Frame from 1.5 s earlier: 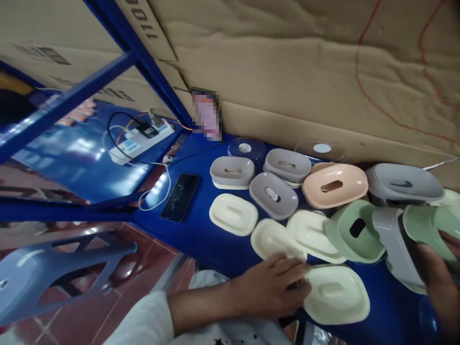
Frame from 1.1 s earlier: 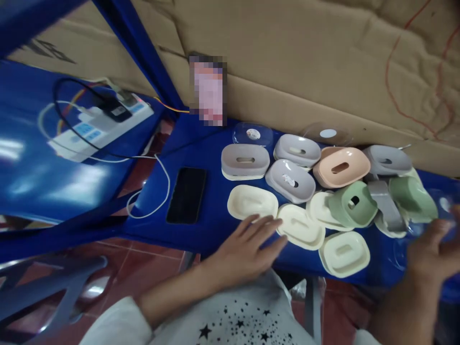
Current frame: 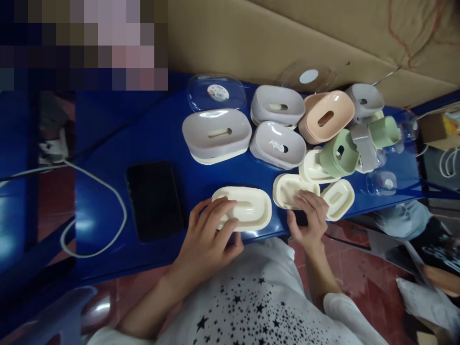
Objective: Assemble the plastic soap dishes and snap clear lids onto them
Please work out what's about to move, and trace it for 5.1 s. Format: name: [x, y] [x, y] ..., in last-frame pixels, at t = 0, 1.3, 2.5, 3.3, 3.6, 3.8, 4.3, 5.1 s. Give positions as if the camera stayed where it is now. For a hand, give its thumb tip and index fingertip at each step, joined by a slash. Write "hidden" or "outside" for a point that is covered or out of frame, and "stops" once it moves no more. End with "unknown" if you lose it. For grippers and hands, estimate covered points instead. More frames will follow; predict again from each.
grey slotted soap dish: [278, 145] [271, 177] [244, 210] [250, 212] [249, 213] [248, 214] [247, 214] [250, 211]
clear lid with sticker: hidden [267, 154] [275, 161] [250, 213] [249, 215] [248, 214] [248, 215] [252, 211]
cream soap dish base: [295, 192] [304, 204] stops
cream soap dish base: [316, 167] [316, 167] [316, 167] [316, 167] [316, 167] [316, 167] [316, 167] [282, 155]
left hand: [236, 228]/[240, 226] [241, 227]/[246, 212] [232, 236]/[245, 226] [241, 234]/[221, 204] [237, 232]/[227, 204] [242, 235]/[232, 204] [243, 237]/[240, 209] [251, 231]/[242, 208]
right hand: [291, 211]/[296, 198] [284, 201]/[274, 194] [271, 189]/[277, 153] [258, 234]/[249, 211] [258, 234]/[245, 220] [258, 240]/[248, 215] [267, 236]/[265, 208] [287, 176]/[277, 168]

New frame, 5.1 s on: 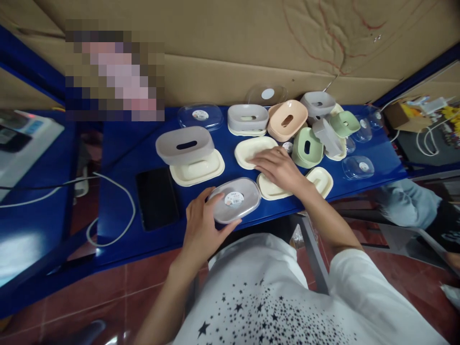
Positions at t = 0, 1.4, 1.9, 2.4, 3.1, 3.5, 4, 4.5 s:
grey slotted soap dish: [234, 201] [202, 194] stops
clear lid with sticker: [234, 199] [201, 193] stops
cream soap dish base: [275, 186] [262, 173] [280, 173] [281, 179] hidden hidden hidden hidden
cream soap dish base: [256, 152] [244, 150] stops
cream soap dish base: [318, 182] [318, 182] [318, 182] [318, 182] [318, 182] [318, 182] [328, 175] [332, 170]
green slotted soap dish: [307, 148] [307, 148] [308, 150] [284, 167] [273, 173] [271, 172] [280, 168] [276, 173]
clear lid with sticker: hidden [281, 169] [281, 169] [276, 195] [268, 224] [263, 183] [278, 167] [275, 172]
left hand: [236, 217]/[223, 194] [259, 201]/[263, 193] [268, 196]/[277, 187] [275, 211]/[278, 183] [262, 248]/[273, 216] [269, 200]/[275, 173] [278, 182]/[291, 166] [277, 190]/[288, 170]
right hand: [258, 166]/[250, 161] [295, 194]/[285, 182] [314, 171]/[311, 163] [295, 184]/[287, 175] [292, 182]/[278, 180] [287, 181]/[276, 177] [332, 181]/[325, 171] [288, 186]/[288, 165]

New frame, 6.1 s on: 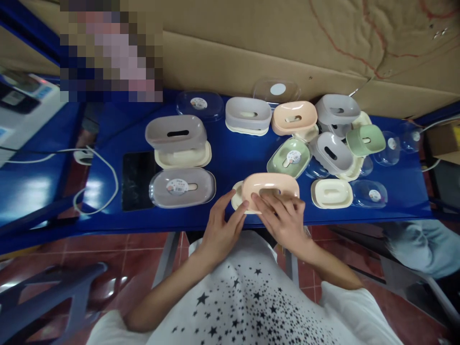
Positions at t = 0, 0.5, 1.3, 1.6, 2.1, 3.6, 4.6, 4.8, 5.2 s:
peach slotted soap dish: [270, 193] [253, 193] [254, 195] [256, 198] [257, 199] [253, 201] [249, 198] [251, 196] [246, 171]
clear lid with sticker: [277, 90] [277, 90] [278, 93] [267, 194] [270, 195] [255, 198] [251, 196] [252, 195] [247, 170]
left hand: [241, 215]/[249, 202] [238, 212]/[242, 193] [250, 212]/[244, 194] [250, 214]/[250, 188] [255, 218]/[249, 191] [245, 215]/[234, 181] [244, 218]/[244, 191] [245, 214]/[245, 190] [242, 191]/[242, 167]
right hand: [260, 211]/[251, 197] [255, 213]/[236, 204] [287, 89]/[287, 89] [284, 193]/[270, 185] [283, 199]/[274, 183] [250, 217]/[233, 209] [250, 223]/[241, 202] [261, 164]/[249, 150] [248, 135]/[245, 122]

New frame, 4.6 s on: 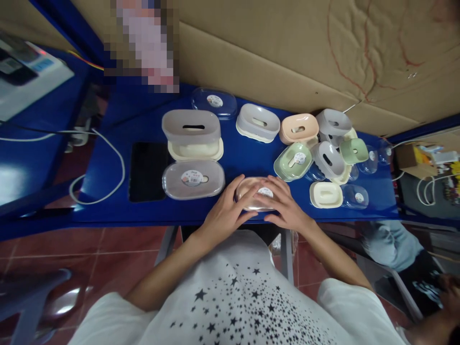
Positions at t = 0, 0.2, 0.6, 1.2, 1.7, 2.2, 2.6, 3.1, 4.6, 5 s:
peach slotted soap dish: [258, 195] [260, 193] [255, 169] [254, 148] stops
clear lid with sticker: [261, 193] [262, 192] [257, 169] [256, 146] stops
grey soap dish with cream base: [258, 123] [258, 123] [256, 120] [279, 194] [261, 196] [259, 198] [258, 194] [258, 196] [258, 199] [258, 200]
clear lid with sticker: [214, 102] [214, 102] [214, 102] [214, 102] [214, 102] [212, 101] [246, 110] [262, 195] [261, 198] [260, 199]
left hand: [254, 212]/[259, 186] [255, 209]/[260, 186] [253, 187]/[257, 165] [251, 204]/[265, 179] [252, 213]/[259, 193] [250, 214]/[257, 197] [249, 210]/[252, 183] [250, 211]/[241, 173] [252, 213]/[254, 180] [256, 214]/[254, 180]
right hand: [260, 217]/[252, 197] [276, 163]/[265, 150] [259, 136]/[256, 125] [283, 209]/[278, 195] [272, 214]/[254, 204] [218, 123]/[209, 96] [256, 96]/[251, 104] [282, 216]/[281, 198] [259, 220]/[252, 201] [258, 219]/[250, 203]

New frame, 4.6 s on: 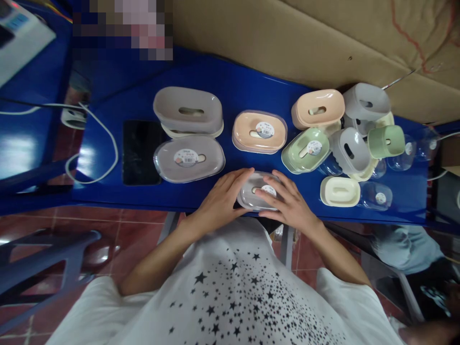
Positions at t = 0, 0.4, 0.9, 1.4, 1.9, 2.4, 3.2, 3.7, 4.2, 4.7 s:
grey soap dish with cream base: [259, 193] [259, 193] [259, 192] [262, 82] stops
clear lid with sticker: [262, 192] [261, 193] [261, 191] [263, 77] stops
grey soap dish with cream base: [189, 111] [189, 111] [189, 111] [195, 112] [204, 105] [265, 197] [265, 195] [269, 194] [271, 194] [276, 197]
clear lid with sticker: [329, 167] [329, 167] [329, 167] [329, 167] [329, 167] [329, 167] [329, 167] [329, 167] [351, 158] [274, 198]
grey slotted soap dish: [350, 151] [350, 151] [350, 151] [350, 151] [350, 151] [350, 151] [350, 151] [350, 151] [373, 147] [382, 153]
left hand: [252, 206]/[256, 171] [255, 208]/[255, 171] [236, 210]/[240, 176] [180, 125]/[189, 97] [197, 120]/[203, 107] [234, 212]/[254, 198] [246, 206]/[268, 190] [250, 206]/[263, 190] [251, 205]/[265, 187] [254, 207]/[266, 167]
right hand: [258, 214]/[251, 194] [257, 213]/[249, 196] [264, 210]/[250, 194] [254, 104]/[255, 64] [252, 137]/[237, 106] [267, 225]/[280, 192] [267, 215]/[268, 198] [329, 175]/[337, 166] [364, 173]/[364, 167] [275, 222]/[282, 204]

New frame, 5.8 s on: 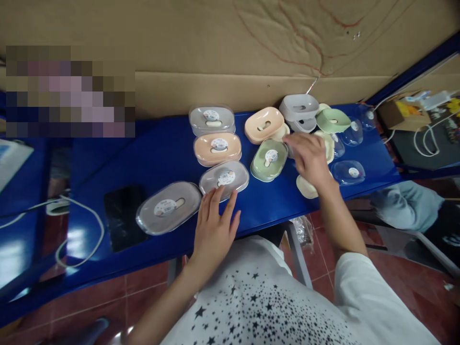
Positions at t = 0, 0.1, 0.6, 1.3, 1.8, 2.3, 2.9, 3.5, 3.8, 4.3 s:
peach slotted soap dish: [264, 126] [264, 124] [259, 158] [193, 212] [216, 209] [250, 211] [248, 208] [250, 209] [252, 211] [247, 216]
cream soap dish base: [280, 133] [280, 133] [280, 133] [267, 120] [252, 215] hidden hidden hidden hidden hidden
clear lid with sticker: [349, 172] [349, 172] [349, 172] [349, 172] [349, 172] [349, 172] [348, 173] [352, 169] [270, 213] [251, 215]
left hand: [235, 212]/[240, 189] [240, 213]/[240, 188] [255, 226]/[218, 207] [205, 240]/[196, 226] [219, 238]/[214, 214] [251, 233]/[255, 211] [242, 227]/[249, 207] [243, 226]/[244, 199] [246, 230]/[239, 194] [245, 231]/[240, 196]
right hand: [291, 152]/[278, 141] [287, 136]/[276, 127] [275, 178]/[262, 171] [256, 126]/[266, 128] [258, 232]/[250, 234] [263, 227]/[258, 211] [350, 185]/[351, 164] [343, 180]/[359, 163] [278, 230]/[275, 201] [256, 234]/[244, 209]

